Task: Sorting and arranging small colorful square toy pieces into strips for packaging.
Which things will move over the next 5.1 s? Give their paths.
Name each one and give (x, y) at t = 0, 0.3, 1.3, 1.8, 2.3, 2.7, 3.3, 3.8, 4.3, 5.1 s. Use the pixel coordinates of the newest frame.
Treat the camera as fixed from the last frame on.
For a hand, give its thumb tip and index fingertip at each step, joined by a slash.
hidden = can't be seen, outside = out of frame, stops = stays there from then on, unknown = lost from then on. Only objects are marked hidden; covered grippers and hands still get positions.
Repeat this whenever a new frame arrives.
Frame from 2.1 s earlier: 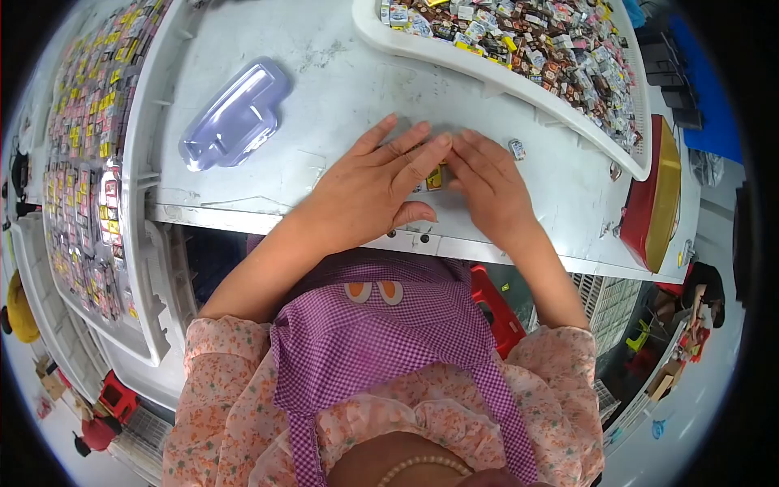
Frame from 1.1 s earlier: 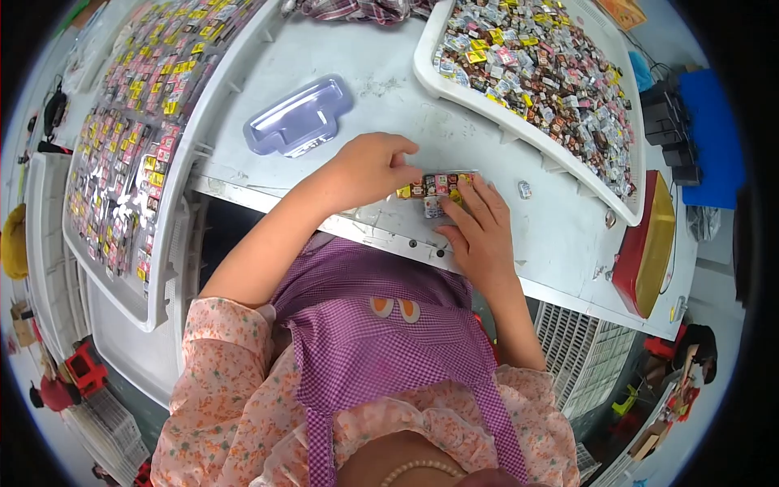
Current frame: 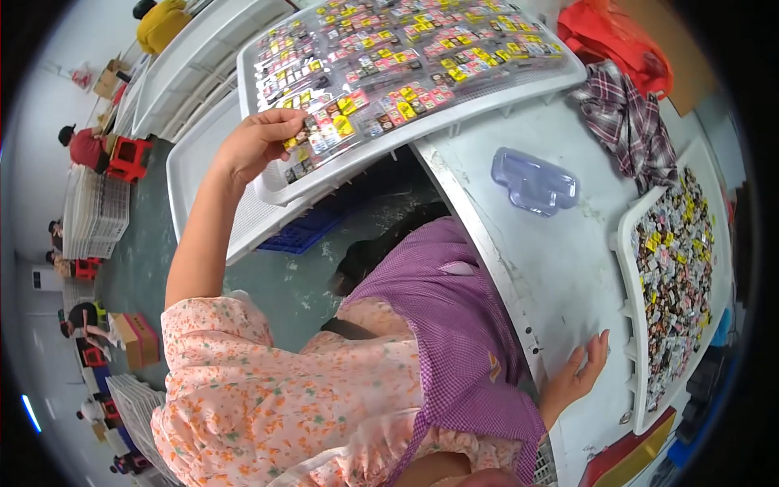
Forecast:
filled clear blister pack of toy pieces: (329, 125) (301, 127) (306, 118) stops
stack of bluish clear blister trays: (534, 181) (534, 181) (534, 181) (537, 185) (538, 248) (526, 245) (536, 254) (546, 268) (532, 266) (525, 256)
left hand: (296, 120)/(305, 118) (269, 122)/(275, 124) (331, 142)/(343, 138) (508, 221)/(532, 174) (506, 273)/(543, 212) (502, 269)/(540, 213) (505, 270)/(552, 211) (514, 284)/(564, 242) (501, 287)/(551, 241) (496, 274)/(548, 220)
right hand: (583, 351)/(594, 336) (583, 348)/(593, 333) (587, 345)/(593, 333) (570, 346)/(584, 335) (564, 261)/(586, 244) (559, 250)/(565, 238) (562, 271)/(568, 264) (597, 355)/(598, 356) (565, 273)/(580, 264) (564, 277)/(571, 275)

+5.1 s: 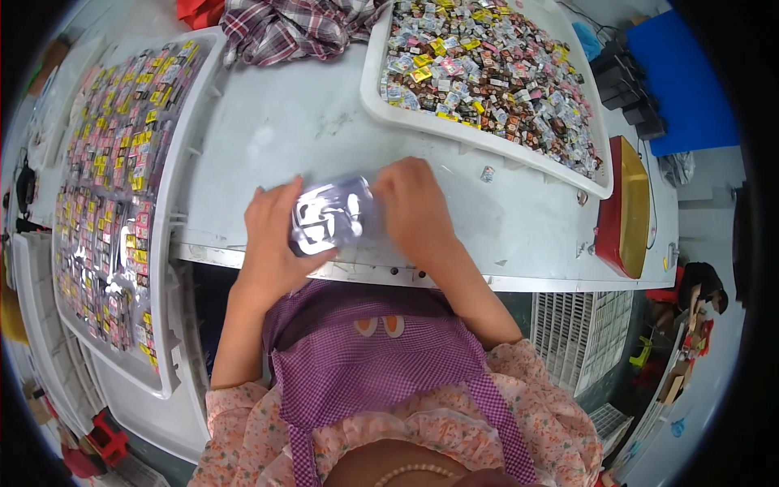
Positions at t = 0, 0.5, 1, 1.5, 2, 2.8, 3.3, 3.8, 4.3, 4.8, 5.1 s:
filled clear blister pack of toy pieces: (112, 325) (112, 325) (112, 325) (112, 325) (112, 325) (116, 306) (112, 326) stops
stack of bluish clear blister trays: (331, 215) (305, 200) (311, 198) (305, 189) (243, 152) stops
clear plastic blister tray: hidden hidden hidden hidden hidden hidden (330, 201) (368, 203) (361, 208) stops
clear plastic blister tray: hidden hidden hidden (381, 162) (388, 113) (399, 140) (498, 223) stops
left hand: (326, 257)/(302, 181) (299, 240)/(267, 173) (307, 240)/(267, 168) (308, 234)/(258, 163) (243, 215)/(211, 185) (118, 311)/(103, 293) (204, 285)/(191, 260) (332, 217)/(336, 194) (402, 115)/(409, 82) (428, 93)/(438, 63) (430, 95)/(436, 69)
right hand: (373, 196)/(375, 189) (392, 171)/(393, 153) (327, 173)/(322, 159) (362, 136)/(370, 133) (406, 149)/(411, 153) (402, 162)/(406, 160) (368, 189)/(369, 176) (433, 218)/(427, 198) (463, 100)/(470, 77) (473, 101)/(478, 86) (481, 110)/(480, 96)

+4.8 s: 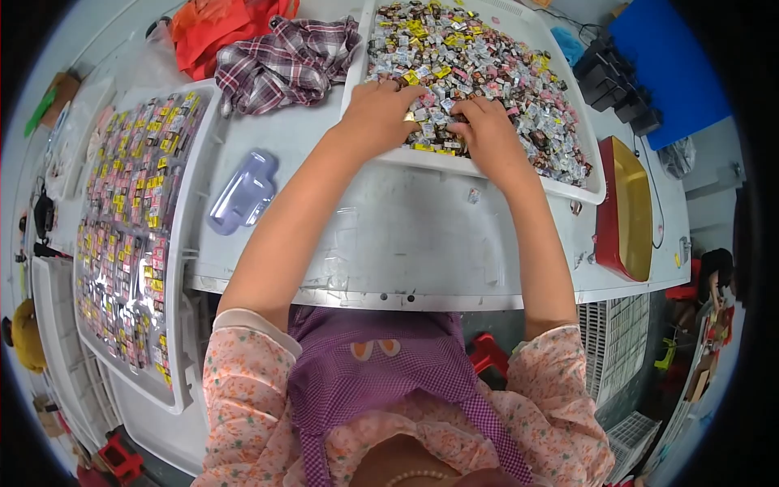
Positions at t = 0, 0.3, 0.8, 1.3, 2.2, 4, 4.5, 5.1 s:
handful of small toy pieces: hidden hidden (387, 83) (327, 148) (337, 217) (281, 215) (281, 212) (295, 212)
handful of small toy pieces: hidden hidden (508, 104) (461, 141) (366, 221) (316, 222) (315, 216) (325, 214)
left hand: (410, 125)/(416, 94) (412, 126)/(416, 101) (393, 65)/(394, 57) (335, 127)/(336, 102) (339, 211)/(341, 205) (284, 212)/(287, 202) (290, 212)/(290, 204) (305, 217)/(301, 207)
right hand: (453, 127)/(456, 112) (462, 135)/(459, 121) (514, 80)/(497, 73) (435, 105)/(437, 96) (381, 220)/(354, 214) (321, 212)/(317, 208) (323, 207)/(315, 202) (346, 214)/(342, 201)

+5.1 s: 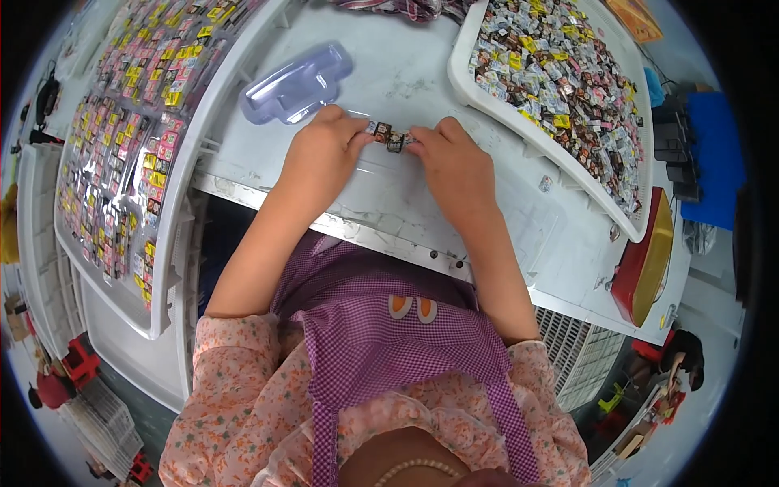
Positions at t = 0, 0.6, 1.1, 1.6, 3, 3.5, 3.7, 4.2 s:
handful of small toy pieces: (370, 128) (389, 131) (383, 122) stops
left hand: (367, 137)/(364, 125) (377, 139)/(376, 125) (337, 129)/(336, 113) (344, 131)/(343, 114) (346, 137)/(349, 122) (349, 131)/(352, 116) (349, 131)/(350, 116) (357, 131)/(360, 113)
right hand: (413, 149)/(413, 134) (420, 151)/(420, 134) (581, 78)/(580, 66) (577, 81)/(579, 77) (573, 71)/(573, 60) (608, 107)/(612, 103) (566, 118)/(564, 109) (387, 101)/(386, 95)

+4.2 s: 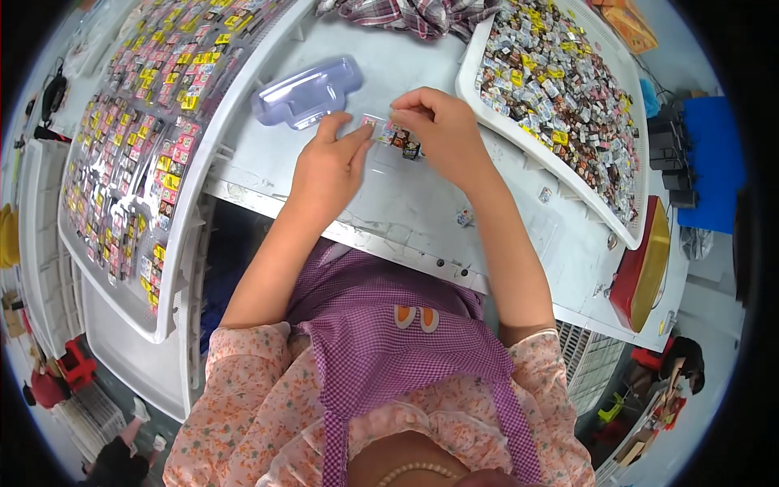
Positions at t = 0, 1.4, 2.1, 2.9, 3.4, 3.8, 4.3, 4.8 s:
handful of small toy pieces: (413, 150) (413, 150) (413, 150) (422, 155) (428, 158) (418, 156) (414, 160) (409, 156)
yellow square toy piece: hidden (556, 131) (373, 115) (376, 120) stops
pink square toy piece: hidden hidden (346, 131) (343, 132) (333, 134) (325, 136) stops
left hand: (366, 144)/(369, 127) (371, 138)/(367, 128) (347, 139)/(345, 131) (347, 141)/(344, 133) (342, 140)/(342, 121) (374, 161)/(399, 142) (385, 161)/(406, 146) (382, 154)/(399, 141)
right hand: (396, 116)/(394, 110) (550, 141)/(556, 124) (384, 121)/(380, 110) (396, 150)/(375, 132) (446, 163)/(443, 146) (428, 167)/(428, 151) (428, 167)/(423, 154) (409, 173)/(413, 150)

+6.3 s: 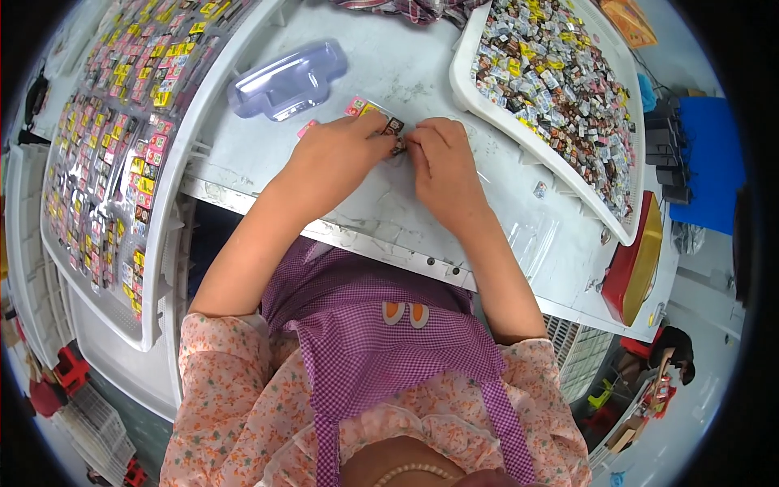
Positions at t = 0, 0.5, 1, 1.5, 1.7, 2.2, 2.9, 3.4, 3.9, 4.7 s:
clear plastic blister tray: (389, 153) (389, 153) (389, 153) (389, 153) (389, 153) (382, 144) (375, 133) (367, 131) stops
handful of small toy pieces: (400, 146) (411, 150) (421, 149) (411, 140) (417, 142) (410, 136) hidden hidden hidden hidden
left hand: (373, 152)/(380, 146) (370, 159)/(384, 150) (372, 161)/(382, 153) (379, 155)/(384, 148) (379, 146)/(387, 142) (360, 126)/(372, 111) (326, 150)/(353, 110) stops
right hand: (412, 150)/(410, 140) (416, 154)/(409, 140) (415, 154)/(410, 142) (414, 148)/(410, 136) (414, 149)/(411, 132) (424, 143)/(416, 121) (389, 175)/(386, 127) (365, 163)/(372, 112) (364, 169)/(369, 115) (361, 172)/(367, 114)

